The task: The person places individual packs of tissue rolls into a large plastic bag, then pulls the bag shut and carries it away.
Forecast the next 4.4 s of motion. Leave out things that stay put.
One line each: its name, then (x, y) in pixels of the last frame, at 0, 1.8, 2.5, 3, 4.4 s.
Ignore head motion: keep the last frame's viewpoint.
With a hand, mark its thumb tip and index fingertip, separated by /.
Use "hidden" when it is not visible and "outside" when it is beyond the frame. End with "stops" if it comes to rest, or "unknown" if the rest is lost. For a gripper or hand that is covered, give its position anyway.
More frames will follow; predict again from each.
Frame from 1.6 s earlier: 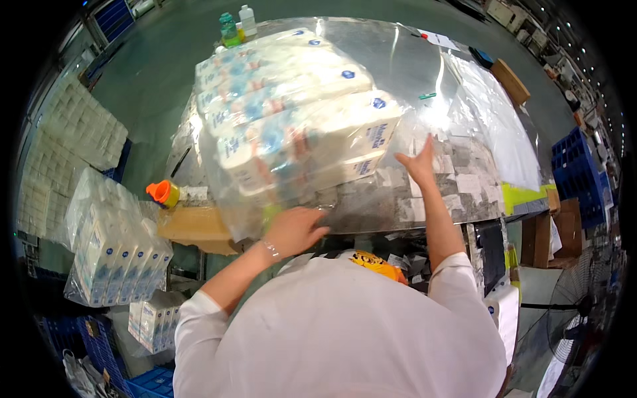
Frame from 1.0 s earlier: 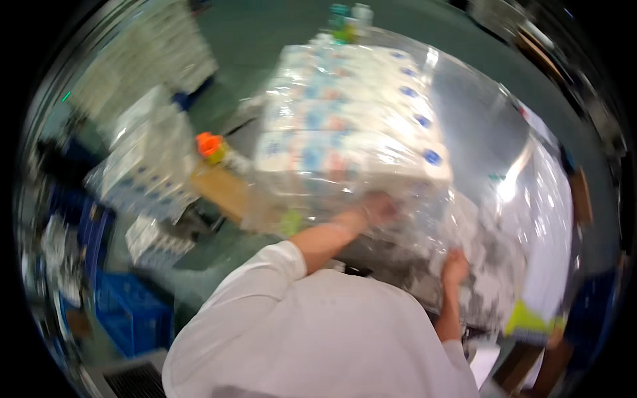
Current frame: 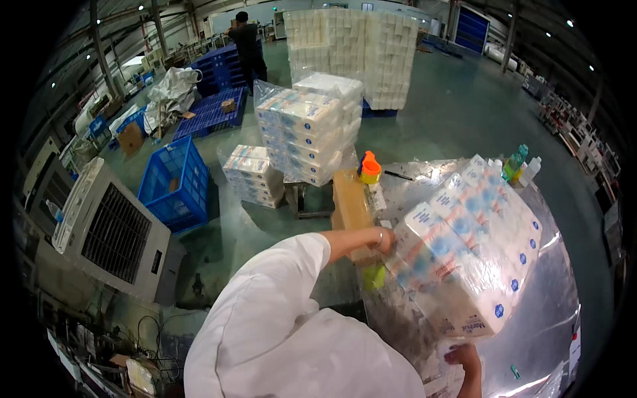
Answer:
large plastic bag filled with tissue packs: (463, 244) (211, 205) (233, 204) (239, 197) (239, 197)
left hand: (385, 253)/(387, 247) (170, 211)/(170, 214) (206, 198)/(204, 200) (223, 193)/(223, 192) (425, 357)/(422, 358)
right hand: (450, 352)/(449, 348) (247, 211)/(249, 211) (252, 212)/(254, 214) (239, 282)/(242, 285) outside

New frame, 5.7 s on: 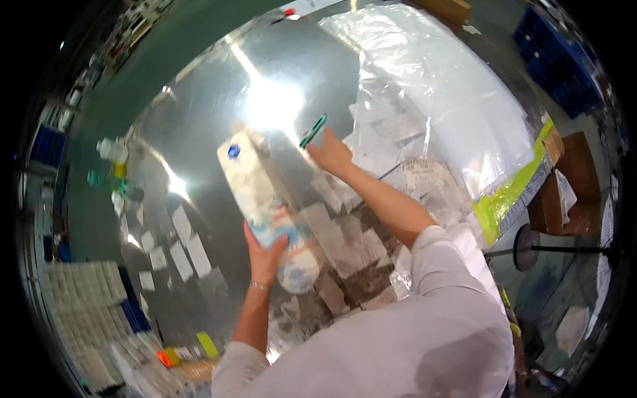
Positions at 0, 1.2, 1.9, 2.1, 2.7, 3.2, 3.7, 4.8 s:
large clear plastic bag: (443, 95) (401, 58) (210, 305) (205, 313) (222, 319) (235, 341) (232, 318) (188, 327)
pack of tissue rolls: (267, 209) (300, 165) stops
left hand: (284, 241)/(250, 219) (297, 212)/(285, 196) (221, 316)/(228, 313) (210, 320)/(217, 315) (231, 331)/(205, 319) (241, 337)/(221, 322) (250, 332)/(240, 327) (174, 336)/(173, 334)
right hand: (308, 153)/(327, 134) (428, 50)/(419, 55) (269, 306)/(254, 286) (273, 287)/(267, 270) (324, 231)/(322, 221) (324, 251)/(329, 258) (345, 256)/(337, 249) (305, 241)/(298, 232)

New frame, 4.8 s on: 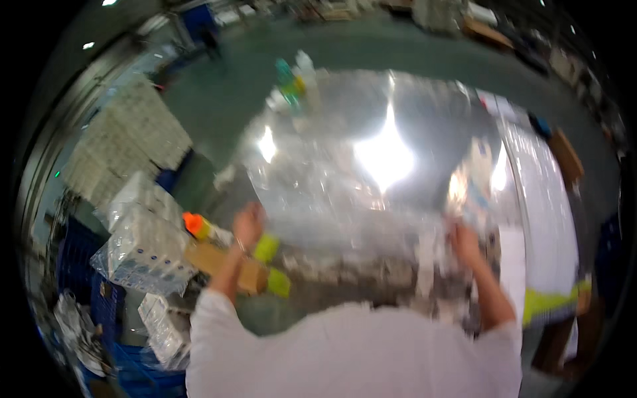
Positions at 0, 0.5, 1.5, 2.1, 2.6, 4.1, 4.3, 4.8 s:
large clear plastic bag: (343, 199) (354, 203) (374, 234) (361, 213) (422, 227) (407, 218) (407, 216) (373, 218)
pack of tissue rolls: (471, 184) (471, 184) (472, 198) (428, 273) (376, 203) (385, 160) (377, 174) (370, 173)
left hand: (259, 211)/(256, 210) (263, 220)/(262, 217) (347, 257)/(344, 258) (371, 171)/(381, 171) (433, 304)/(441, 309) (316, 211)/(309, 211) (340, 166)/(324, 159) (315, 198)/(311, 201)
right hand: (448, 223)/(445, 217) (461, 242)/(453, 228) (486, 194)/(493, 186) (474, 293)/(453, 252) (401, 184)/(412, 178) (350, 178)/(349, 151) (341, 198)/(340, 167) (344, 186)/(348, 164)

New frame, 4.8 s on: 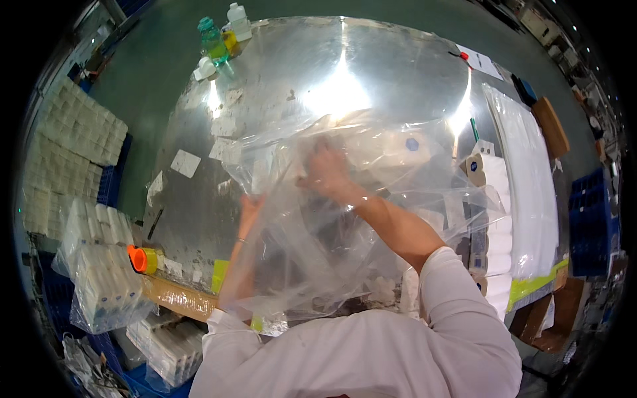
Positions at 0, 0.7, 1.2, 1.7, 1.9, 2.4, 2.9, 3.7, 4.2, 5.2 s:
large clear plastic bag: (343, 209) (320, 208) (321, 211) (316, 222) (309, 220) (328, 230) (328, 230) (316, 210) (303, 210) (339, 215)
pack of tissue rolls: (338, 159) (311, 174) (308, 184) (298, 169) (308, 145) (305, 152) (305, 152) (305, 152) (305, 152) (304, 160)
pack of tissue rolls: (490, 211) (490, 211) (490, 211) (490, 211) (490, 211) (490, 211) (456, 158) (484, 275) (438, 325) (493, 256)
left hand: (268, 195)/(264, 196) (383, 165)/(386, 131) (362, 215)/(352, 181) (261, 264)/(240, 242) (224, 252)/(223, 234) (251, 220)/(249, 179) (413, 145)/(410, 151) (312, 308)/(310, 270) (283, 244)/(283, 247) (226, 215)/(211, 198)
right hand: (304, 183)/(307, 150) (261, 226)/(247, 211) (266, 224)/(248, 199) (286, 180)/(268, 160) (291, 159)/(285, 131) (490, 257)/(485, 247) (444, 176)/(455, 178) (505, 311)/(502, 298) (463, 363)/(475, 331) (384, 184)/(388, 161)

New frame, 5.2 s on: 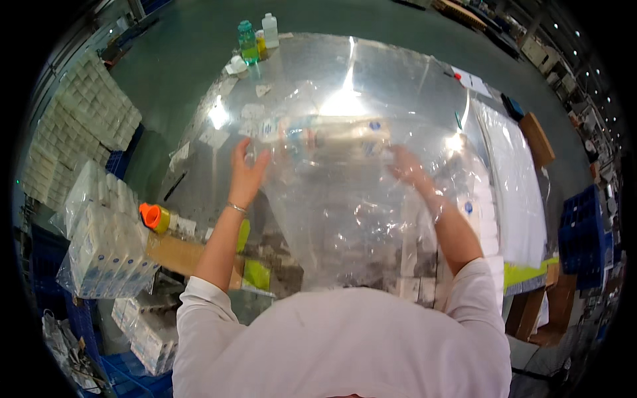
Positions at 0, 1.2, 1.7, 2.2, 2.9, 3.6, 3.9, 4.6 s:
large clear plastic bag: (348, 189) (321, 180) (306, 170) (295, 155) (286, 141) (296, 165) (333, 172) (276, 159)
pack of tissue rolls: (323, 139) (381, 175) (334, 154) (288, 149) (262, 120) (271, 109) stops
pack of tissue rolls: (480, 234) (480, 234) (480, 234) (480, 234) (480, 234) (480, 234) (450, 256) (365, 258)
left hand: (265, 158)/(252, 147) (227, 158)/(217, 145) (367, 147)/(358, 125) (361, 130)/(364, 136) (304, 223)/(304, 185) (226, 220)/(228, 209) (335, 235)/(346, 200) (257, 216)/(253, 208)
right hand: (387, 162)/(390, 145) (384, 169)/(387, 158) (340, 146)/(335, 137) (293, 157)/(273, 137) (258, 134)/(245, 106) (452, 246)/(458, 235) (450, 279)/(477, 255) (414, 276)/(411, 252)

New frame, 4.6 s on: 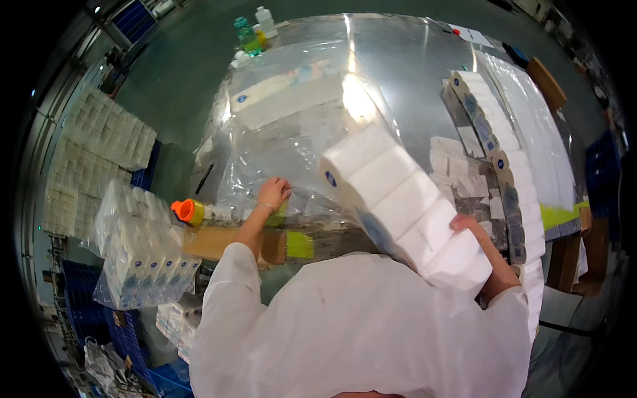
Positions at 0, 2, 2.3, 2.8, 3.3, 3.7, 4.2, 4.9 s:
large clear plastic bag: (299, 134) (291, 110) (293, 114) (302, 117) (303, 117) (311, 124) (316, 110) (316, 110)
pack of tissue rolls: (403, 214) (279, 124) (285, 104) (296, 99) stops
pack of tissue rolls: (480, 111) (480, 111) (480, 111) (480, 111) (480, 111) (480, 111) (465, 94) (433, 137)
left hand: (290, 192)/(284, 186) (311, 120)/(315, 110) (319, 146)/(326, 132) (304, 147)/(308, 141) (302, 177)/(311, 174) (305, 191)/(310, 185) (433, 113)/(429, 110) (434, 146)/(416, 149)
right hand: (455, 220)/(447, 199) (292, 119)/(279, 101) (295, 110)/(286, 86) (364, 105)/(367, 91) (319, 114)/(316, 109) (426, 170)/(431, 159) (471, 104)/(489, 106) (452, 138)/(439, 140)

